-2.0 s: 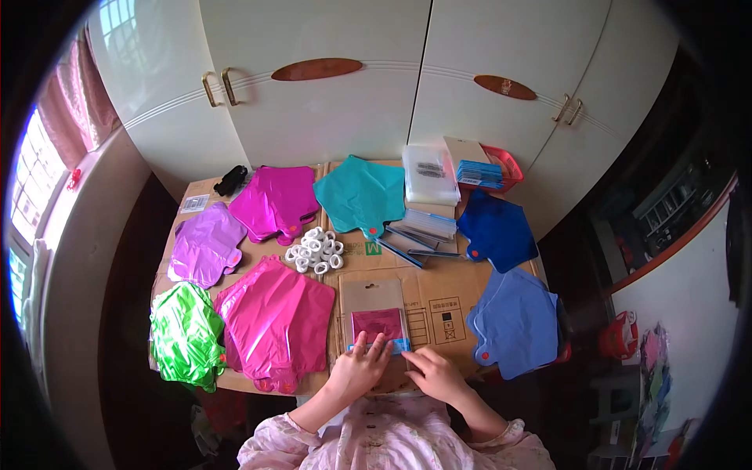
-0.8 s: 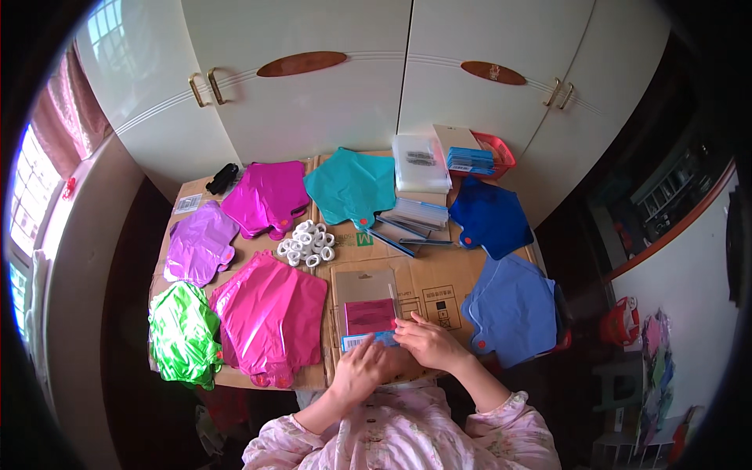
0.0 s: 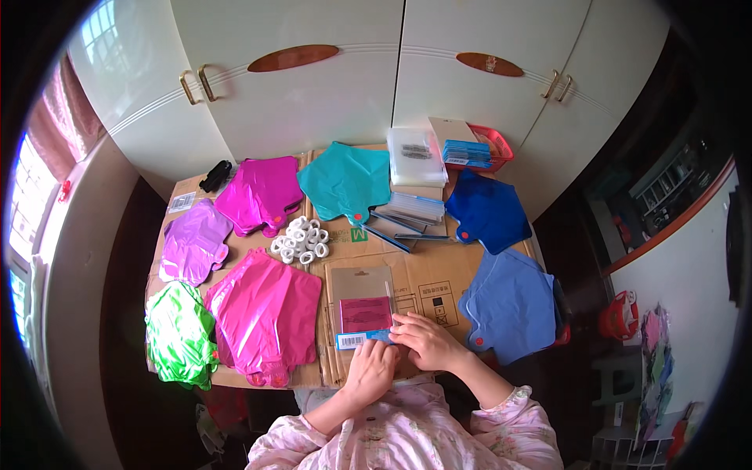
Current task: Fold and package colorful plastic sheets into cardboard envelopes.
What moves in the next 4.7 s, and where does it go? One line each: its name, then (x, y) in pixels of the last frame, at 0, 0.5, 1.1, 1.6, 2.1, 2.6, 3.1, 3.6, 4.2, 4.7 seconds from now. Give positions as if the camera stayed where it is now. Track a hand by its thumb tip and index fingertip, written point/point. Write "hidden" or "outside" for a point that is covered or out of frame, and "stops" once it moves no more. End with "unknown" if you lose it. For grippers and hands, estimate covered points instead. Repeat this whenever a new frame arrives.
clear packet with cardboard backing and folded pink foil: (363, 307) (358, 316) (359, 308) (360, 315) (359, 324) (359, 333) (358, 333) (373, 330) (562, 293) (574, 310)
left hand: (394, 359)/(391, 356) (310, 361)/(306, 355) (364, 338)/(363, 309) (345, 386)/(340, 359) (333, 380)/(339, 373) (337, 381)/(339, 371) (337, 369)/(329, 363) (357, 368)/(345, 356) (392, 345)/(406, 346) (362, 347)/(373, 350)
right hand: (410, 347)/(393, 337) (407, 352)/(393, 342) (397, 367)/(392, 342) (398, 374)/(392, 341) (401, 378)/(397, 361) (398, 379)/(395, 362) (387, 360)/(393, 338) (393, 362)/(393, 342) (575, 326)/(573, 318) (595, 314)/(583, 316)

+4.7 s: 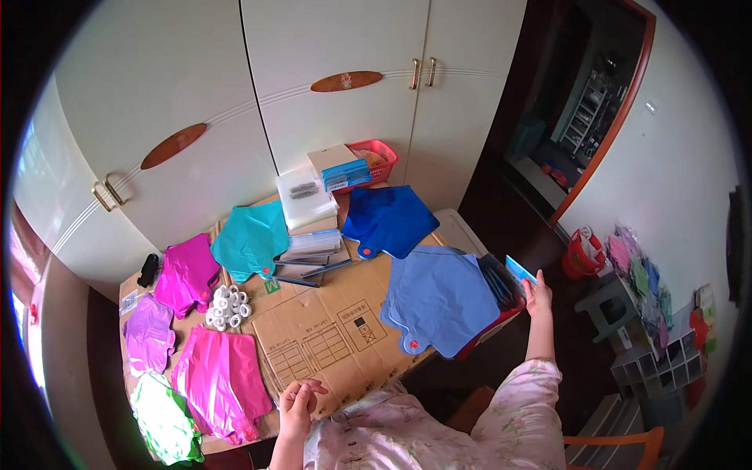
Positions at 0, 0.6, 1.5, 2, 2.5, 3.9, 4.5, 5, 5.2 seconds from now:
pink star-shaped foil sheet: (221, 380) (221, 380) (221, 380) (222, 376) (223, 374) (227, 372) (219, 350) (278, 281) (289, 340)
left hand: (305, 383)/(317, 383) (307, 450)/(316, 444) (277, 467)/(272, 464) outside (264, 464)/(259, 464) (204, 444)/(197, 441) (249, 415)/(216, 384) (246, 417)/(213, 386) (249, 410)/(219, 388)
right hand: (541, 269)/(531, 275) (526, 266)/(523, 267) (261, 425)/(247, 417) (235, 434)/(225, 422) (226, 422)/(230, 418) (226, 399)/(230, 398) (221, 331)/(219, 334) (277, 313)/(287, 304) (282, 377)/(282, 369)

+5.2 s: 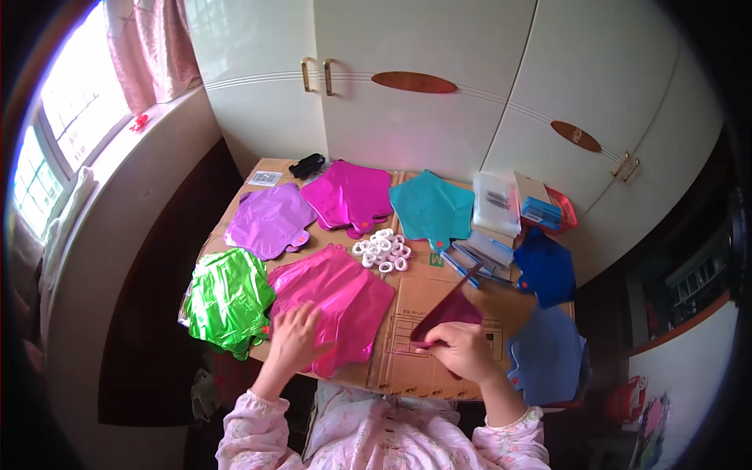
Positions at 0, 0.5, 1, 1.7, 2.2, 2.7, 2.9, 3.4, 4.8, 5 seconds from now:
pink star-shaped foil sheet: (449, 317) (408, 315) (391, 318) (520, 299) (445, 328) (435, 334) (430, 335) (432, 344) stops
bunch of foil sheets with light blue top sheet: (548, 355) (548, 355) (548, 355) (548, 355) (548, 355) (548, 355) (548, 355) (551, 353) (659, 335) (650, 276)
left hand: (337, 348)/(321, 311) (380, 355)/(377, 337) (351, 339)/(347, 347) (271, 326)/(279, 332) (275, 329)/(268, 328) (415, 367)/(426, 336) (410, 369)/(427, 340) (483, 365)/(497, 342) (508, 364)/(515, 358) (504, 368)/(513, 357)
right hand: (423, 345)/(431, 339) (387, 356)/(394, 350) (430, 326)/(431, 323) (538, 309)/(538, 305) (423, 382)/(420, 377) (445, 383)/(455, 364) (511, 356)/(524, 347) (519, 355)/(521, 358) (691, 318)/(691, 315) (616, 263)/(611, 259)

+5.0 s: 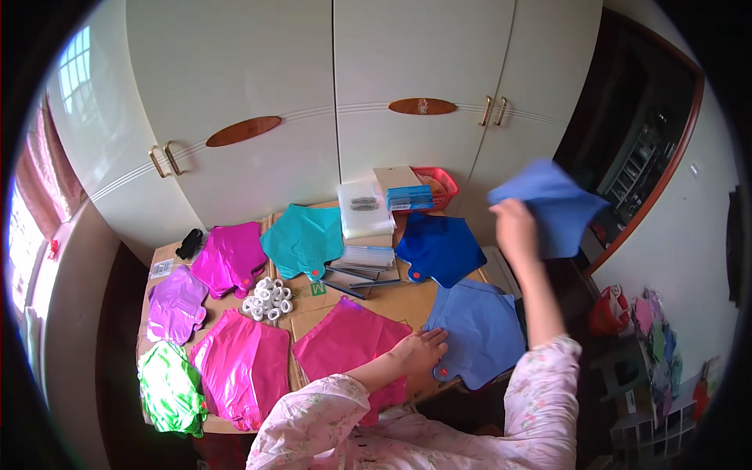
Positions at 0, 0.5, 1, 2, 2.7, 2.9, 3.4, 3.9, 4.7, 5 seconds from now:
bunch of foil sheets with light blue top sheet: (550, 208) (453, 240) (455, 243) (534, 175) (287, 225) (293, 235) (293, 231) (293, 231) (298, 229) (290, 226)
left hand: (434, 359)/(438, 346) (391, 310)/(390, 304) (404, 273)/(403, 259) (406, 277)/(416, 260) (280, 283)/(280, 276) (281, 282)/(282, 280) (281, 272)/(285, 266) (284, 276)/(285, 276) (290, 273)/(287, 269) (293, 268)/(289, 265)
right hand: (502, 214)/(496, 211) (400, 257)/(405, 257) (411, 248)/(414, 250) (528, 177)/(526, 173) (297, 273)/(298, 270) (297, 275)/(301, 273) (296, 266)/(298, 261) (294, 266)/(302, 261) (296, 262)/(305, 257) (307, 237)/(309, 239)

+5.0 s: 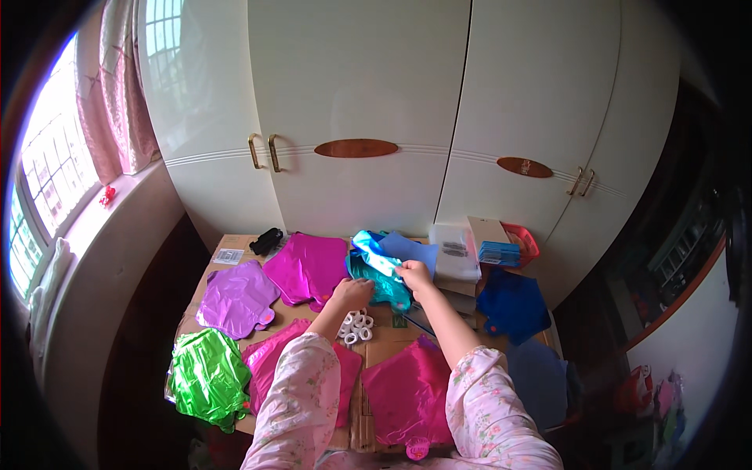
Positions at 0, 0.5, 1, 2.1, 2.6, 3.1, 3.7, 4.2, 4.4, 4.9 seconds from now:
bunch of foil sheets with light blue top sheet: (394, 255) (449, 207) (430, 220) (327, 260) (330, 261) (324, 260) (343, 236) (364, 206) (323, 197) (247, 292)
left hand: (377, 294)/(373, 289) (387, 296)/(381, 285) (337, 286)/(331, 276) (296, 303)/(294, 289) (298, 297)/(300, 287) (299, 288)/(290, 286) (309, 295)/(277, 268) (289, 289)/(268, 277) (251, 304)/(236, 295) (241, 331)/(227, 318)
right hand: (398, 267)/(399, 269) (482, 205)/(481, 211) (399, 204)/(395, 196) (308, 289)/(310, 285) (310, 290)/(314, 284) (307, 290)/(314, 287) (369, 234)/(369, 239) (372, 194)/(375, 186) (307, 213)/(302, 212) (258, 333)/(259, 329)

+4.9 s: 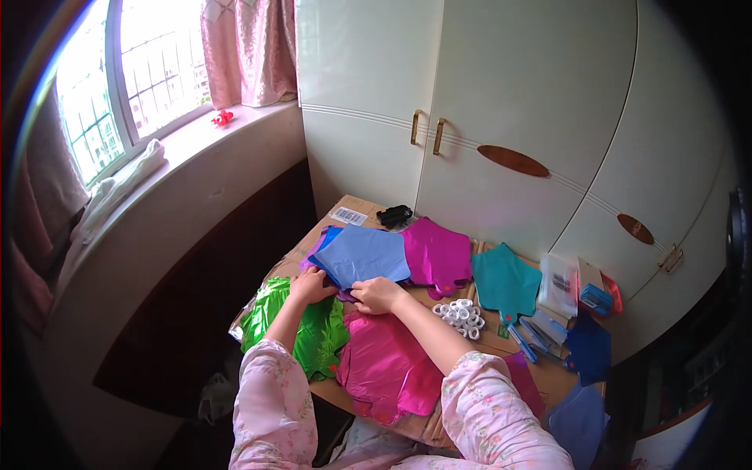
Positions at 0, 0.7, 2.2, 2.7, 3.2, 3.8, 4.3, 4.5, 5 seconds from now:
bunch of foil sheets with light blue top sheet: (362, 256) (370, 255) (439, 218) (301, 301) (300, 323) (299, 320) (310, 290) (371, 239) (561, 307)
left hand: (338, 291)/(325, 274) (342, 290)/(346, 286) (327, 279)/(299, 266) (280, 346)/(267, 323) (271, 346)/(266, 331) (286, 372)/(285, 367) (282, 355)/(254, 331) (281, 355)/(253, 332) (433, 389)/(434, 351)
right hand: (359, 299)/(361, 296) (359, 287)/(361, 283) (449, 192)/(451, 191) (307, 349)/(309, 349) (308, 374)/(313, 373) (305, 367)/(305, 361) (337, 294)/(335, 295) (414, 239)/(409, 241) (542, 350)/(543, 342)

